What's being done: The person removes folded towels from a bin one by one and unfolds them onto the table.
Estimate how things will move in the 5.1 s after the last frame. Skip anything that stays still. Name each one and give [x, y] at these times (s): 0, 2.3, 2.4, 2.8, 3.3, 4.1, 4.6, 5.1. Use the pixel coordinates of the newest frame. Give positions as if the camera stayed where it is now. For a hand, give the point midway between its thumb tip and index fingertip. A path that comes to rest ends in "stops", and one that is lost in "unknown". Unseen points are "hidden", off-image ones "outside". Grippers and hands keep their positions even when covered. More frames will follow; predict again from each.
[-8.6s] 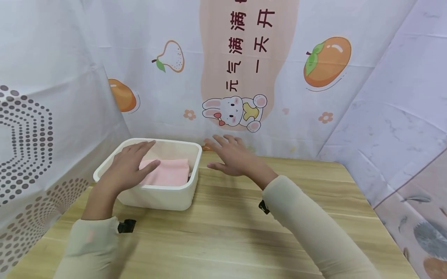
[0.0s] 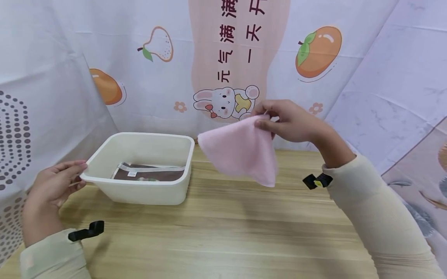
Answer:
pink towel: [243, 149] [263, 196] stops
right hand: [253, 124] [277, 178] stops

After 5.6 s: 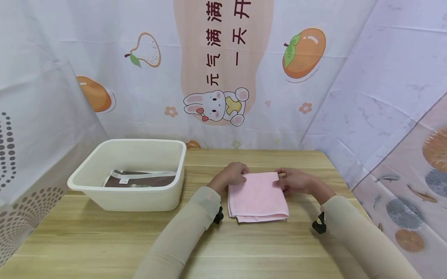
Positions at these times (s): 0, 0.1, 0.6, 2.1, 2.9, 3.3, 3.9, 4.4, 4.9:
pink towel: [258, 197] [257, 197] [261, 198] [268, 201] [269, 201] [279, 202] [288, 204] [297, 206] [300, 205]
left hand: [246, 177] [246, 177] [241, 184] [243, 197] [251, 212] [265, 216] [276, 219] [287, 223] [299, 227]
right hand: [272, 182] [272, 183] [273, 180] [280, 181] [273, 208] [286, 210] [298, 210] [308, 213] [329, 197]

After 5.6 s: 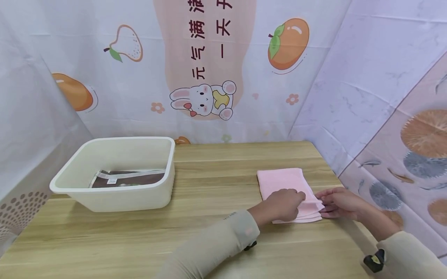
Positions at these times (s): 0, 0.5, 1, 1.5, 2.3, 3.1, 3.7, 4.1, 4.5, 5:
pink towel: [288, 194] [288, 194] [288, 194] [288, 195] [290, 196] [263, 198] [262, 198] [260, 199] stops
left hand: [300, 208] [308, 207] [302, 212] [297, 204] [280, 186] [221, 207] [215, 189] [214, 205] [210, 199] [223, 204]
right hand: [318, 202] [316, 199] [317, 195] [316, 198] [308, 202] [308, 203] [308, 203] [307, 202] [305, 201] [296, 199]

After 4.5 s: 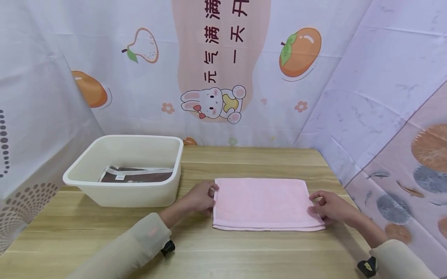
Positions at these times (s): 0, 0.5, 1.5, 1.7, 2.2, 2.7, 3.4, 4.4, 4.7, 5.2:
pink towel: [265, 204] [264, 204] [256, 205] [253, 205] [243, 204] [242, 204] [243, 205] [243, 204] [244, 205] [245, 202]
left hand: [216, 200] [229, 207] [222, 220] [218, 220] [206, 219] [200, 227] [191, 226] [195, 220] [197, 215] [205, 176]
right hand: [310, 208] [301, 205] [291, 216] [288, 217] [277, 218] [287, 231] [294, 224] [291, 218] [293, 212] [293, 185]

